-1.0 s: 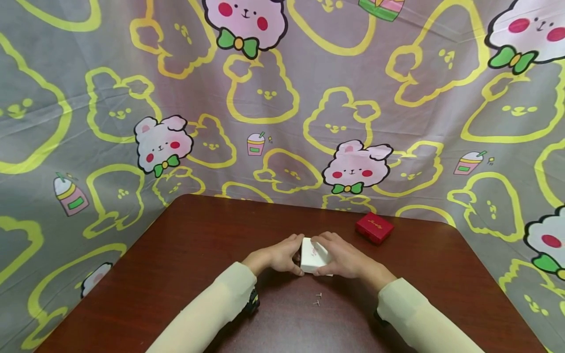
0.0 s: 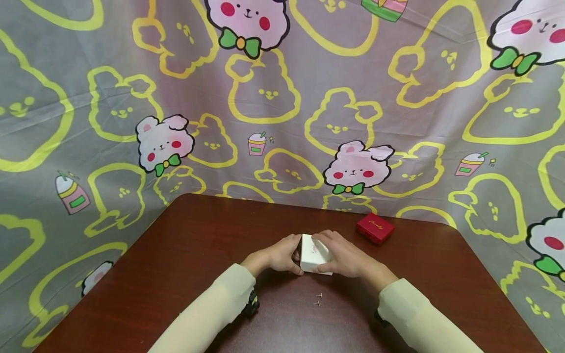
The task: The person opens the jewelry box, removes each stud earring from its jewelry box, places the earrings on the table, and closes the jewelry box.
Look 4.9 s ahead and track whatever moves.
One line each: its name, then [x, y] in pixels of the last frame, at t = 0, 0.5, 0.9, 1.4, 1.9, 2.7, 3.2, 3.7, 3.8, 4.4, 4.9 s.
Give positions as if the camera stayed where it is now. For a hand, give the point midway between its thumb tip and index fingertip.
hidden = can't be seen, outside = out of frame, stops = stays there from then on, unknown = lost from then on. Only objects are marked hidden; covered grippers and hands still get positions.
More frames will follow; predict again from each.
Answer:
white jewelry box lid: [315, 250] [315, 248] [315, 247] [318, 246] [319, 247] [322, 247] [326, 247] [328, 246] [329, 246] [332, 247] [335, 246]
right hand: [312, 255] [312, 252] [312, 250] [315, 250] [316, 251] [319, 251] [322, 251] [326, 250] [326, 250] [329, 251] [332, 251]

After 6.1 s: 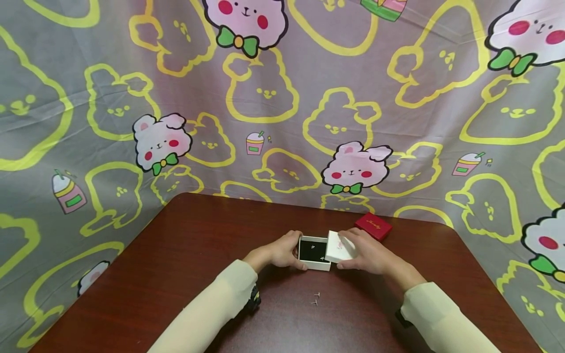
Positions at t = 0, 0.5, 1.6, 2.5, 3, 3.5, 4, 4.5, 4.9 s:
white jewelry box lid: [341, 246] [344, 246] [349, 246] [352, 249] stops
right hand: [338, 251] [341, 250] [346, 248] [349, 251] stops

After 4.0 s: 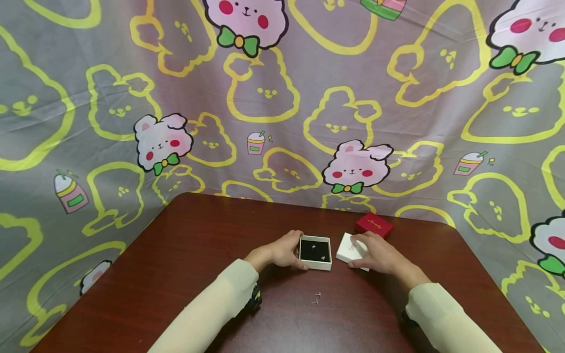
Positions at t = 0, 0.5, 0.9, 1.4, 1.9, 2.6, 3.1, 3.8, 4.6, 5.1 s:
right hand: [350, 254] [350, 253] [350, 252] [350, 253] [350, 253] [345, 250] [340, 249] [330, 249] [324, 254] [323, 258]

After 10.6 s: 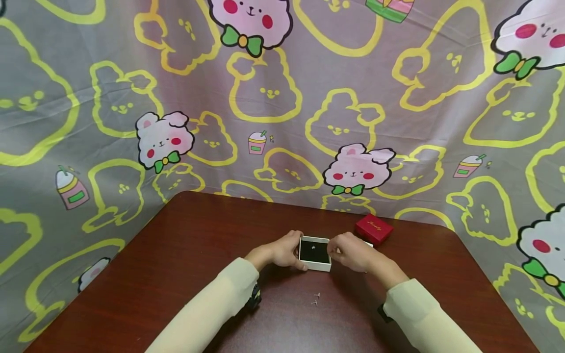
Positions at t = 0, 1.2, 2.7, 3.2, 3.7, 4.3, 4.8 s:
small silver stud earring: [330, 257] [331, 262] [330, 264] [329, 266] [328, 270] [326, 273] [325, 276]
right hand: [330, 257] [331, 263] [331, 264] [330, 266] [328, 270] [327, 275] [327, 276]

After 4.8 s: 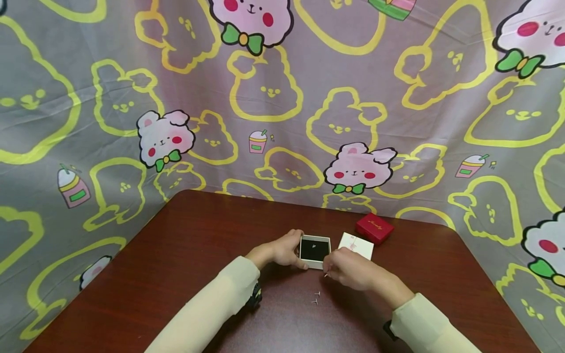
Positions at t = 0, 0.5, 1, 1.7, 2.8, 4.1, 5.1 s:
small silver stud earring: [326, 275] [324, 279] [322, 287] stops
right hand: [327, 275] [325, 280] [323, 288] [322, 290] [321, 271] [314, 249] [314, 251]

